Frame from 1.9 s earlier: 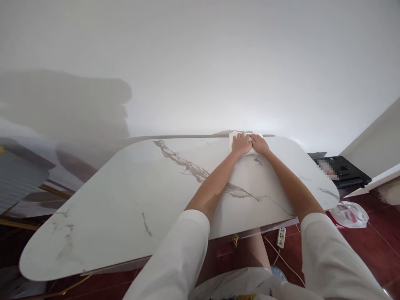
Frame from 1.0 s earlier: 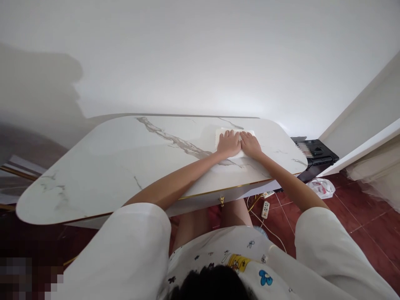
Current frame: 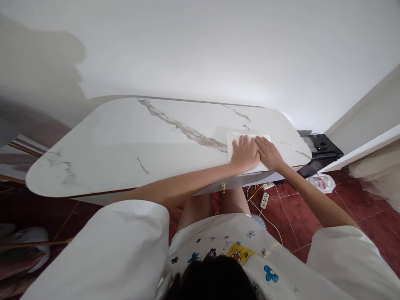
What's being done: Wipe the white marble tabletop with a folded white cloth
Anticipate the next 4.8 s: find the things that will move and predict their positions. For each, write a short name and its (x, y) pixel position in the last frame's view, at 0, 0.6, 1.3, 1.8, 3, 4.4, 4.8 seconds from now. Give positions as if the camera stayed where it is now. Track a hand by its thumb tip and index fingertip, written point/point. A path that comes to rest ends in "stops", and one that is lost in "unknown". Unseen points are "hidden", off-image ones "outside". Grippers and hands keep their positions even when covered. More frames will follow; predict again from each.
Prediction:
folded white cloth: (249, 152) (240, 127) (235, 113) (239, 113) (248, 142) (246, 121) (245, 116)
left hand: (255, 150)/(254, 140) (245, 123)/(245, 120) (240, 110)/(240, 108) (245, 110)/(245, 108) (253, 140)/(252, 133) (251, 119)/(252, 117) (252, 113)/(251, 111)
right hand: (258, 148)/(252, 138) (248, 123)/(243, 118) (243, 110)/(237, 106) (248, 111)/(242, 106) (256, 139)/(250, 131) (254, 119)/(248, 116) (254, 114)/(249, 110)

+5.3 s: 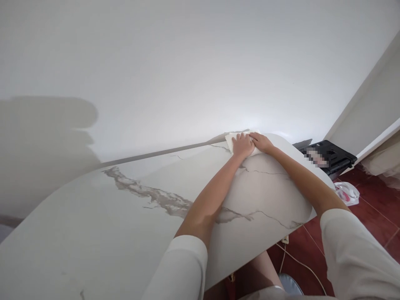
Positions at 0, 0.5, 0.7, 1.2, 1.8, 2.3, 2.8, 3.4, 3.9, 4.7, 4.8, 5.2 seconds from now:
folded white cloth: (244, 143) (254, 154) (258, 161) (265, 184) (275, 194) (262, 170) (252, 154) (244, 145) (251, 143) (264, 167) (265, 171) (275, 186)
left hand: (251, 141)/(250, 138) (261, 151)/(259, 147) (266, 158)/(263, 153) (274, 183)/(269, 171) (291, 196)/(280, 179) (271, 169)/(268, 162) (259, 151)/(257, 147) (252, 141)/(250, 138) (259, 140)/(256, 137) (275, 167)/(269, 158) (278, 171)/(270, 160) (290, 185)/(278, 171)
right hand: (253, 139)/(246, 136) (264, 149)/(256, 146) (268, 155)/(259, 151) (275, 178)/(265, 169) (288, 188)/(276, 177) (272, 164)/(263, 157) (262, 149)/(254, 143) (254, 139)/(247, 135) (260, 138)/(254, 134) (272, 161)/(264, 156) (274, 165)/(265, 158) (284, 177)/(272, 168)

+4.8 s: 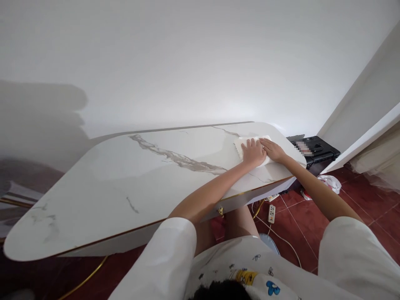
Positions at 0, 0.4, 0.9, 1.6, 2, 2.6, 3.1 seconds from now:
folded white cloth: (254, 151) (260, 162) (274, 164) (266, 146) (254, 137) (248, 130) (257, 131)
left hand: (262, 149)/(258, 142) (269, 159)/(263, 150) (285, 162)/(277, 152) (274, 143)/(271, 138) (261, 133)/(259, 131) (255, 125)/(252, 124) (265, 127)/(262, 125)
right hand: (261, 146)/(255, 142) (267, 155)/(260, 149) (281, 159)/(274, 153) (274, 141)/(268, 138) (261, 131)/(256, 129) (255, 125)/(250, 123) (266, 127)/(260, 125)

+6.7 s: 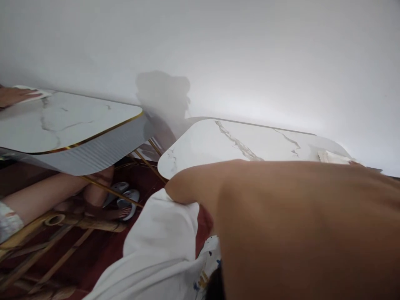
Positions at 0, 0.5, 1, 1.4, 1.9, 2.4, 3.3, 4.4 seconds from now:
folded white cloth: hidden (345, 173) (265, 168) (186, 162) (180, 159) (198, 139) (220, 125) (202, 152)

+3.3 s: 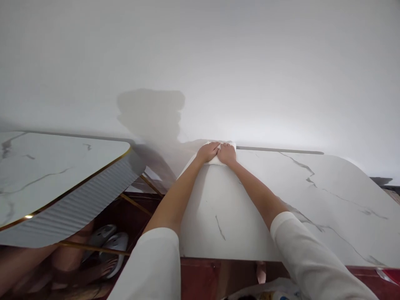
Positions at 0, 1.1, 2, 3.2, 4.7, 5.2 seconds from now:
folded white cloth: (220, 153) (205, 195) (213, 214) (228, 156) (224, 188) (216, 214)
left hand: (217, 148)/(221, 144) (202, 190)/(207, 176) (214, 205)/(215, 188) (228, 151)/(230, 147) (224, 184)/(228, 173) (215, 208)/(220, 190)
right hand: (220, 149)/(221, 146) (203, 192)/(209, 177) (219, 207)/(216, 190) (232, 151)/(230, 146) (228, 186)/(229, 173) (220, 211)/(221, 192)

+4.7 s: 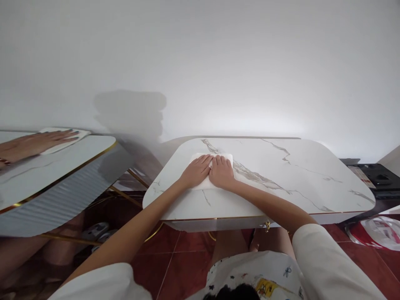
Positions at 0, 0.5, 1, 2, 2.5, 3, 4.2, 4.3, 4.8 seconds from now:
folded white cloth: (209, 171) (201, 191) (206, 200) (215, 153) (221, 143) (227, 146) (213, 181) (212, 183) (211, 199)
left hand: (209, 167)/(214, 158) (200, 185)/(205, 172) (206, 195)/(207, 179) (215, 149)/(215, 143) (220, 140)/(222, 135) (225, 143)/(229, 137) (212, 176)/(215, 165) (210, 180)/(213, 168) (211, 195)/(212, 180)
right hand: (212, 167)/(214, 157) (204, 186)/(205, 172) (210, 195)/(206, 180) (219, 149)/(216, 142) (224, 139)/(222, 134) (228, 142)/(229, 137) (216, 177)/(216, 165) (214, 181)/(214, 168) (216, 195)/(213, 179)

